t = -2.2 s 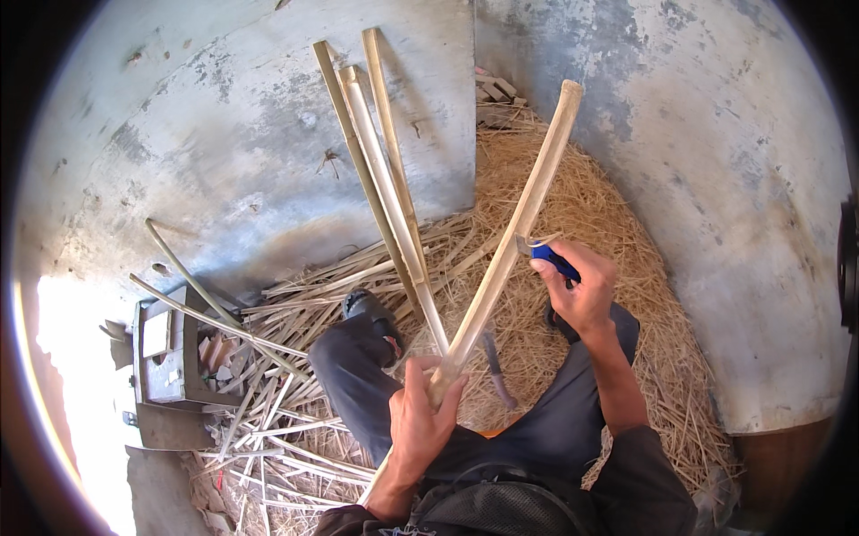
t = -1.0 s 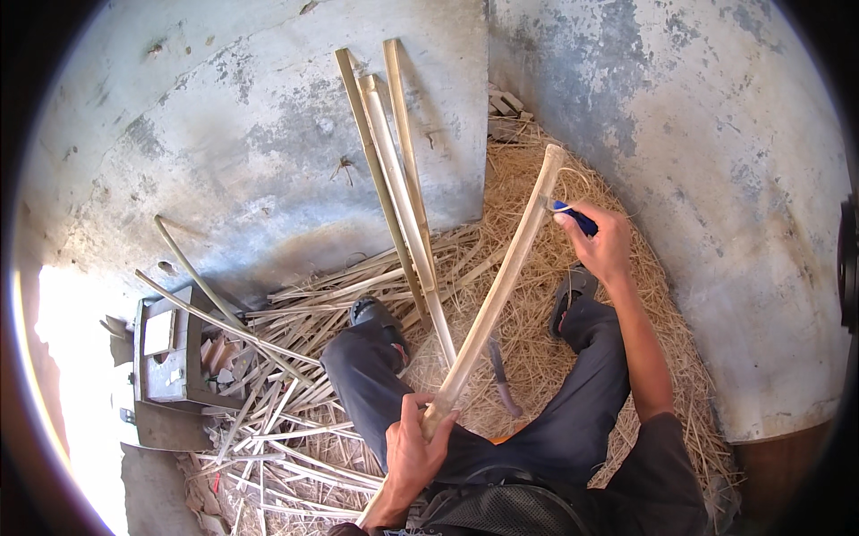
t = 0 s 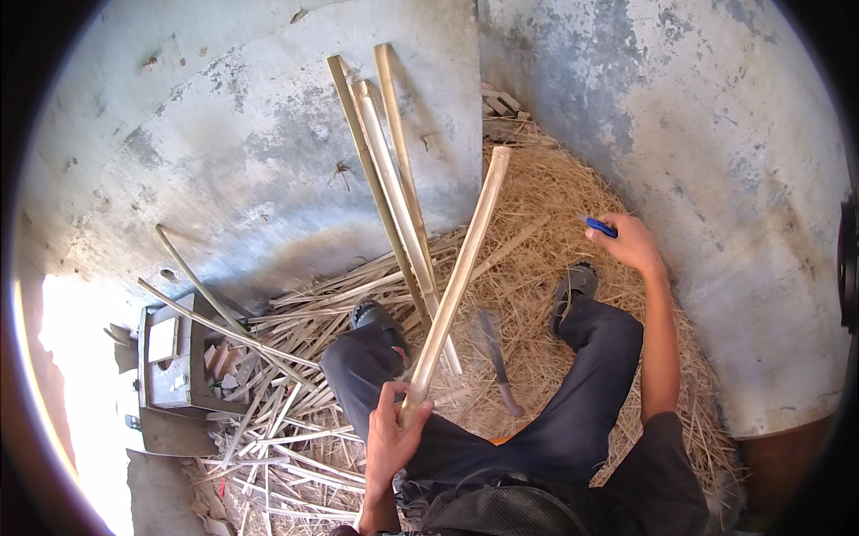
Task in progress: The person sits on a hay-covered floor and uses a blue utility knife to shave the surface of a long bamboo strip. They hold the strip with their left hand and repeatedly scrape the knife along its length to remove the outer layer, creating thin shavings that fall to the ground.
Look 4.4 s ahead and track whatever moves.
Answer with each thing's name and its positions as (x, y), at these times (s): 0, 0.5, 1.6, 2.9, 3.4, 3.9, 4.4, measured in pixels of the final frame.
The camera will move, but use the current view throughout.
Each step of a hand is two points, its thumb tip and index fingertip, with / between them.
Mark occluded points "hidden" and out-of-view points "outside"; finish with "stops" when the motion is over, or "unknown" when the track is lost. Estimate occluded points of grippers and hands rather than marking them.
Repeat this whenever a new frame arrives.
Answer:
long split bamboo strip: (440, 330) (468, 294) (488, 290) (487, 299) (491, 304) (483, 302) (488, 293)
blue utility knife: (599, 226) (531, 309) (495, 349) (506, 335) (527, 303) (561, 297) (499, 360)
left hand: (428, 403)/(410, 394) (456, 367)/(443, 359) (476, 361)/(462, 355) (469, 372)/(456, 370) (473, 387)/(455, 385) (463, 384)/(458, 390) (475, 373)/(470, 372)
right hand: (589, 229)/(599, 232) (521, 321)/(525, 303) (490, 362)/(496, 335) (499, 346)/(510, 323) (534, 297)/(544, 285) (547, 306)/(552, 287) (493, 373)/(503, 349)

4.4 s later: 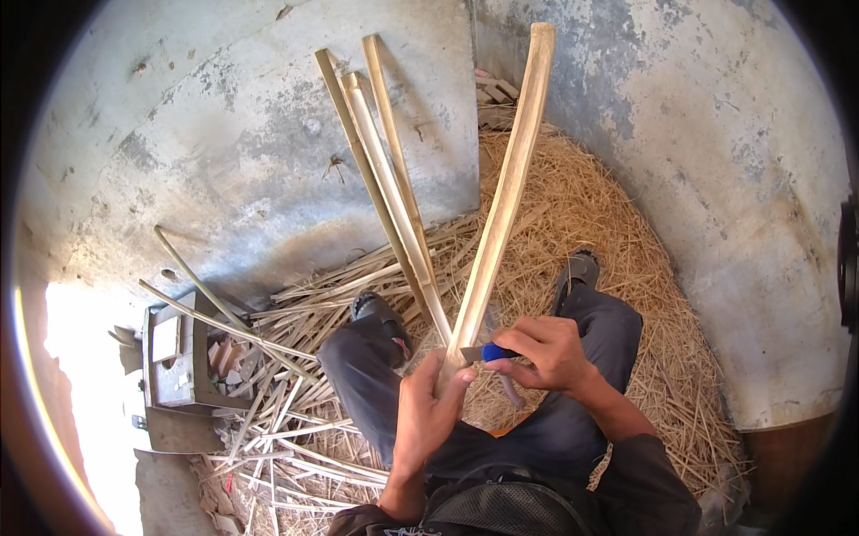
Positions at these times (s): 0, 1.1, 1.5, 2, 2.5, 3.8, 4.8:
long split bamboo strip: (481, 284) (489, 297) (486, 304) (485, 308) (486, 323) (479, 313) (482, 316)
blue utility knife: (493, 352) (514, 315) (514, 312) (529, 284) (563, 208) (561, 203) (555, 218)
left hand: (468, 366)/(463, 365) (473, 370)/(459, 378) (472, 380)/(454, 388) (469, 391)/(450, 400) (463, 409)/(447, 415) (460, 361)/(462, 354) (463, 362)/(471, 361)
right hand: (486, 366)/(496, 341) (499, 333)/(514, 313) (504, 323)/(520, 304) (519, 290)/(531, 275) (548, 217)/(556, 207) (546, 211)/(558, 199) (548, 224)/(541, 221)

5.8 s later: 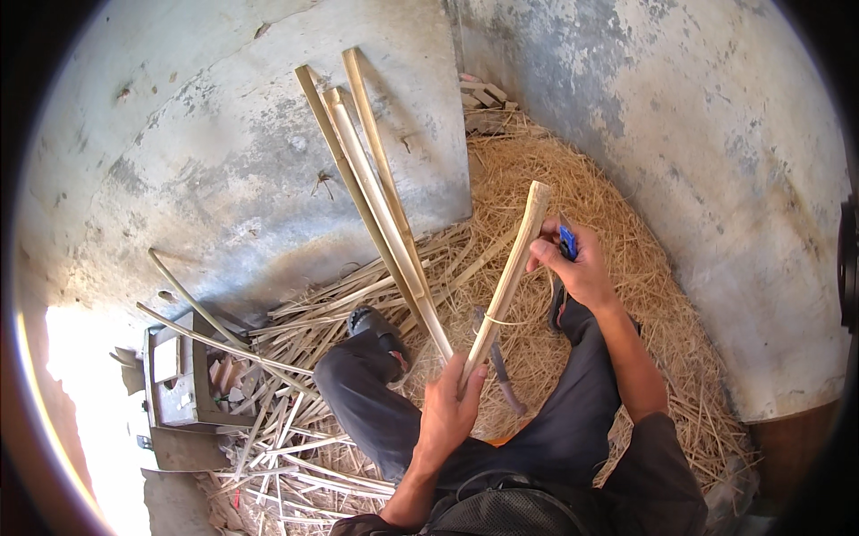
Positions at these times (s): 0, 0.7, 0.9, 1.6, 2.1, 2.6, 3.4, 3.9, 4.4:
long split bamboo strip: (486, 335) (470, 357) (464, 368) (406, 340) (460, 358) (455, 346) (454, 342) (458, 367) (453, 368)
blue utility knife: (568, 240) (588, 262) (592, 269) (553, 264) (535, 276) (517, 296) (484, 333) (528, 267) (519, 292)
left hand: (482, 368)/(473, 360) (459, 386)/(453, 382) (450, 392)/(445, 387) (401, 396)/(415, 402) (448, 391)/(466, 384) (459, 354)/(469, 368) (459, 347)/(464, 374) (466, 378)/(461, 407) (450, 382)/(446, 413)
right hand: (535, 241)/(525, 242) (550, 275)/(543, 275) (557, 283)/(550, 282) (515, 273)/(507, 249) (489, 303)/(474, 281) (501, 316)/(499, 293) (480, 346)/(482, 315) (524, 265)/(535, 248) (498, 302)/(494, 275)

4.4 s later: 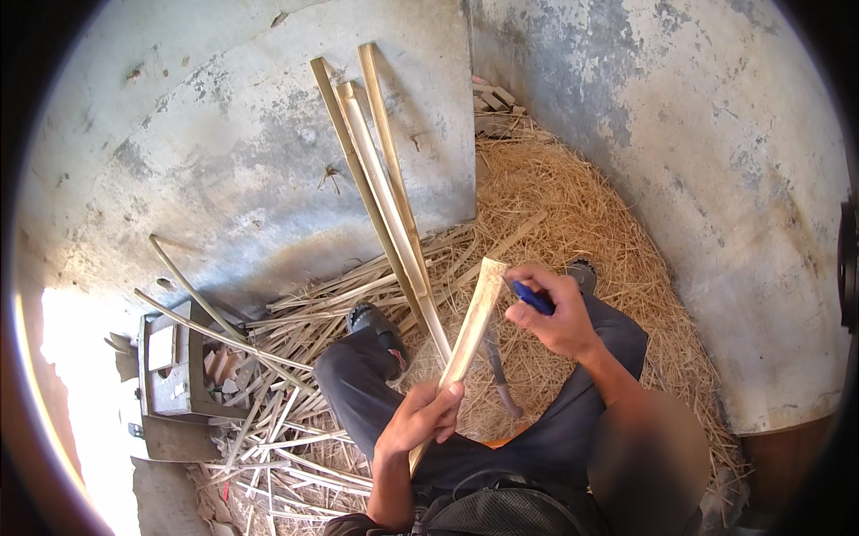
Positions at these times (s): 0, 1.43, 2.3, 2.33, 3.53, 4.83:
long split bamboo strip: (456, 368) (456, 332) (452, 333) (452, 333) (451, 339) (451, 352)
blue utility knife: (528, 295) (480, 345) (479, 342) (478, 342) (488, 337) (486, 333)
left hand: (454, 382)/(448, 413) (473, 365)/(446, 362) (456, 362)/(445, 366) (456, 362)/(445, 367) (450, 371)/(449, 371) (453, 386)/(441, 390)
right hand: (507, 304)/(502, 276) (476, 361)/(483, 336) (473, 354)/(484, 331) (473, 354)/(485, 331) (480, 351)/(490, 328) (479, 343)/(496, 321)

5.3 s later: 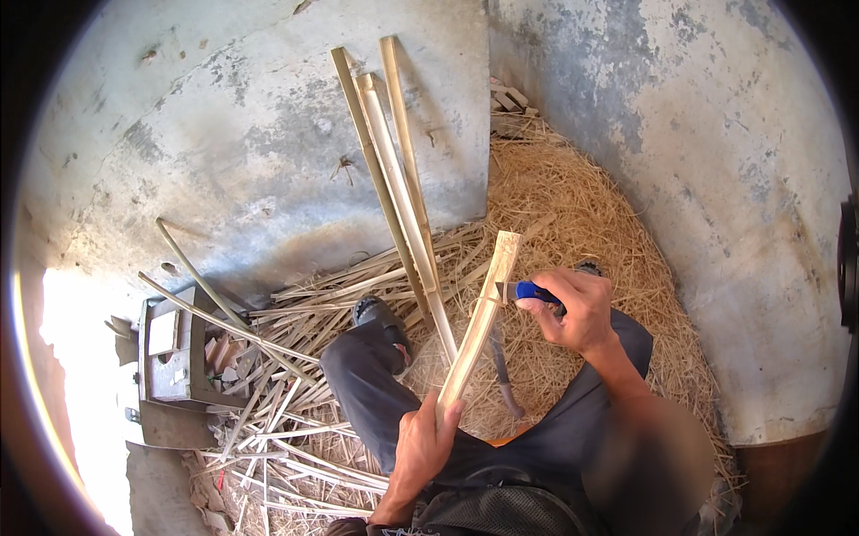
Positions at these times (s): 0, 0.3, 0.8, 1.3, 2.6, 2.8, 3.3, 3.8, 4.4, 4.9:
long split bamboo strip: (460, 370) (460, 372) (465, 366) (466, 353) (456, 335) (460, 334) (474, 363) (458, 339) (463, 336) (482, 385)
blue utility knife: (529, 291) (537, 272) (538, 274) (565, 276) (475, 350) (476, 348) (549, 263) (482, 344) (485, 337) (598, 229)
left hand: (460, 403)/(447, 403) (458, 406)/(448, 409) (453, 394)/(453, 422) (458, 383)/(457, 405) (459, 367)/(465, 368) (456, 360)/(462, 384) (466, 390)/(463, 420) (459, 365)/(458, 381) (463, 364)/(462, 370) (474, 408)/(468, 416)
right hand: (517, 299)/(534, 281) (524, 282)/(539, 268) (544, 265)/(526, 289) (537, 284)/(543, 275) (472, 366)/(481, 343) (473, 361)/(483, 340) (537, 271)/(546, 260) (478, 357)/(489, 335) (480, 350)/(492, 329) (584, 231)/(586, 230)

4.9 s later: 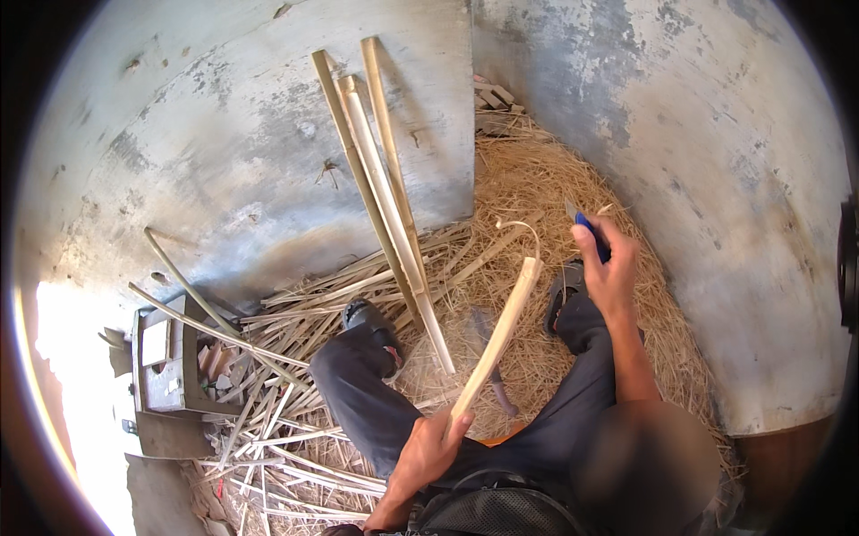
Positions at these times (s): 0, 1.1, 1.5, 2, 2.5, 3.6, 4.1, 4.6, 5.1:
long split bamboo strip: (472, 386) (455, 352) (455, 376) (467, 364) (463, 354) (462, 341) (465, 336) (465, 341) (458, 356)
blue utility knife: (585, 226) (489, 330) (523, 274) (535, 250) (534, 273) (514, 313) (480, 341) (497, 314) (568, 265)
left hand: (465, 410)/(460, 417) (461, 378)/(451, 383) (456, 403)/(450, 411) (455, 395)/(467, 410) (445, 390)/(455, 418) (449, 383)/(454, 405) (458, 376)/(456, 380) (457, 384)/(453, 392) (447, 396)/(447, 409)
right hand: (570, 229)/(573, 227) (481, 341)/(495, 323) (511, 285)/(527, 268) (534, 250)/(525, 268) (521, 286)/(525, 275) (502, 325)/(512, 307) (475, 356)/(485, 336) (492, 319)/(504, 300) (555, 273)/(561, 265)

